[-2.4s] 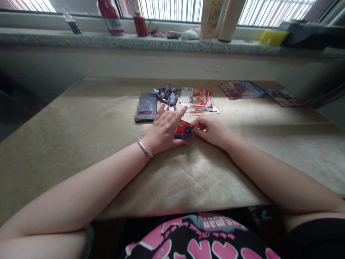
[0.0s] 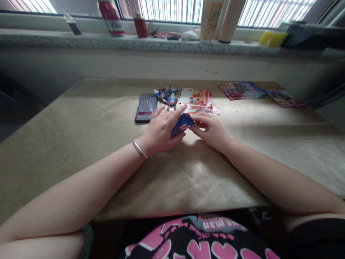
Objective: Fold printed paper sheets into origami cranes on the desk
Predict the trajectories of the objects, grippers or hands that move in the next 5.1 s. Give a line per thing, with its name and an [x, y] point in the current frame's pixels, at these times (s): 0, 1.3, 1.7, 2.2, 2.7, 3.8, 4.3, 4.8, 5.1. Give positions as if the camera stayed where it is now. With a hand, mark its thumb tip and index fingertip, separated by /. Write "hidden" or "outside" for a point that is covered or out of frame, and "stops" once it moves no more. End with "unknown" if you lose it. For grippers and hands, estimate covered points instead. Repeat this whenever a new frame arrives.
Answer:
partly folded printed paper sheet: [183, 124] [183, 124] [183, 123] [182, 122] [182, 122] [184, 119] [185, 118] stops
left hand: [183, 133]/[187, 105] [183, 135]/[184, 110] [186, 130]/[184, 112] [185, 126]/[184, 120] [187, 125]/[184, 122] [189, 127]/[185, 126] [186, 125]/[181, 126] stops
right hand: [190, 128]/[185, 121] [188, 129]/[185, 123] [189, 128]/[185, 124] [187, 128]/[187, 123] [190, 125]/[189, 123] [189, 127]/[189, 128] stops

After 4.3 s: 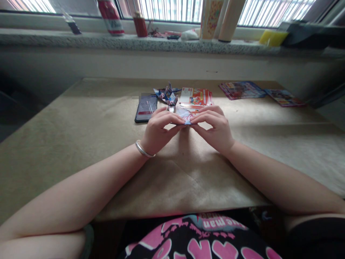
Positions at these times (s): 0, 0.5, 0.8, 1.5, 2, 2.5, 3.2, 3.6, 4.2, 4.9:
left hand: [186, 125]/[181, 126] [188, 126]/[184, 126] [187, 126]/[183, 126] [188, 127]/[183, 127] [187, 127]/[182, 128] [188, 127]/[182, 128] [186, 126]/[182, 127] [185, 124]/[180, 126] [183, 123]/[180, 123] [179, 121]/[179, 121]
right hand: [191, 125]/[192, 125] [190, 127]/[190, 126] [190, 127]/[191, 127] [191, 125]/[191, 127] [192, 126]/[192, 128] [194, 124]/[193, 126] [195, 123]/[194, 124] [197, 122]/[195, 123] [194, 123]/[193, 121] [197, 121]/[196, 123]

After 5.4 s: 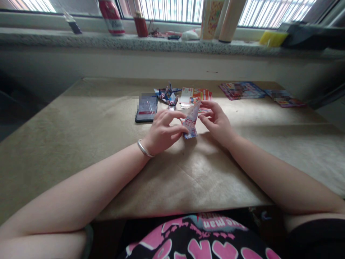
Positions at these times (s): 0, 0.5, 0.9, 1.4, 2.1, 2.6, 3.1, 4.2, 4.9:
partly folded printed paper sheet: [191, 121] [191, 124] [190, 126] [191, 123] [192, 124] [193, 127] stops
left hand: [184, 130]/[187, 133] [186, 135]/[193, 138] [187, 133]/[190, 131] [189, 140]/[192, 132] [189, 142]/[188, 136] [186, 140]/[189, 137] [185, 141]/[191, 139] [188, 140]/[194, 138] [188, 138]/[193, 135]
right hand: [199, 117]/[199, 103] [194, 119]/[195, 107] [201, 116]/[201, 111] [204, 118]/[202, 109] [198, 127]/[196, 108] [201, 123]/[200, 113] [206, 126]/[202, 126] [196, 121]/[200, 111] [195, 120]/[204, 123]

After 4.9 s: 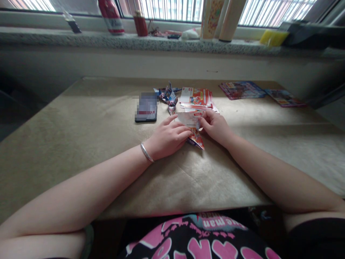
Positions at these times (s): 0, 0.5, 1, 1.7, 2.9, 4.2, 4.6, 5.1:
partly folded printed paper sheet: [193, 127] [193, 130] [193, 129] [193, 129] [189, 129] [187, 126] [187, 124] [186, 121]
left hand: [188, 138]/[192, 135] [190, 145]/[192, 122] [190, 147]/[193, 136] [190, 146]/[193, 139] [182, 135]/[195, 114] [183, 135]/[185, 127] [185, 134]/[184, 129] [183, 127]/[181, 125]
right hand: [195, 119]/[203, 123] [193, 125]/[199, 123] [194, 123]/[200, 125] [192, 125]/[199, 126] [195, 129]/[196, 130] [195, 121]/[195, 121] [193, 122]/[194, 124] [191, 130]/[189, 120]

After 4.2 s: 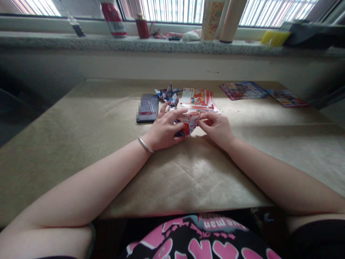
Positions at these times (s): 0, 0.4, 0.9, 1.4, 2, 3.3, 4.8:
partly folded printed paper sheet: [188, 126] [188, 125] [187, 122] [184, 124] [183, 124] [187, 118] [188, 118]
left hand: [184, 135]/[186, 128] [186, 134]/[185, 130] [184, 128]/[182, 125] [185, 129]/[185, 117] [188, 129]/[187, 121] [189, 127]/[186, 126] [186, 125]/[183, 127]
right hand: [196, 121]/[196, 121] [194, 122]/[195, 124] [192, 130]/[190, 120] [191, 127]/[191, 123] [192, 125]/[190, 125] [193, 125]/[192, 126] [194, 125]/[193, 127]

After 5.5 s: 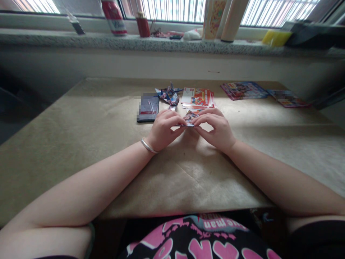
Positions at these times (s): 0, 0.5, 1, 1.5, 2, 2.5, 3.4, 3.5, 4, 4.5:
left hand: [188, 126]/[185, 126] [189, 126]/[187, 127] [189, 126]/[186, 128] [190, 127]/[186, 128] [189, 126]/[186, 128] [190, 127]/[186, 129] [184, 126]/[182, 127] [183, 126]/[182, 127] [187, 126]/[185, 126] [180, 124]/[185, 126]
right hand: [196, 126]/[195, 127] [193, 127]/[193, 129] [192, 127]/[192, 128] [193, 127]/[192, 129] [195, 125]/[193, 127] [196, 125]/[195, 127] [199, 122]/[197, 124] [201, 121]/[199, 122] [199, 123]/[197, 125] [201, 120]/[203, 115]

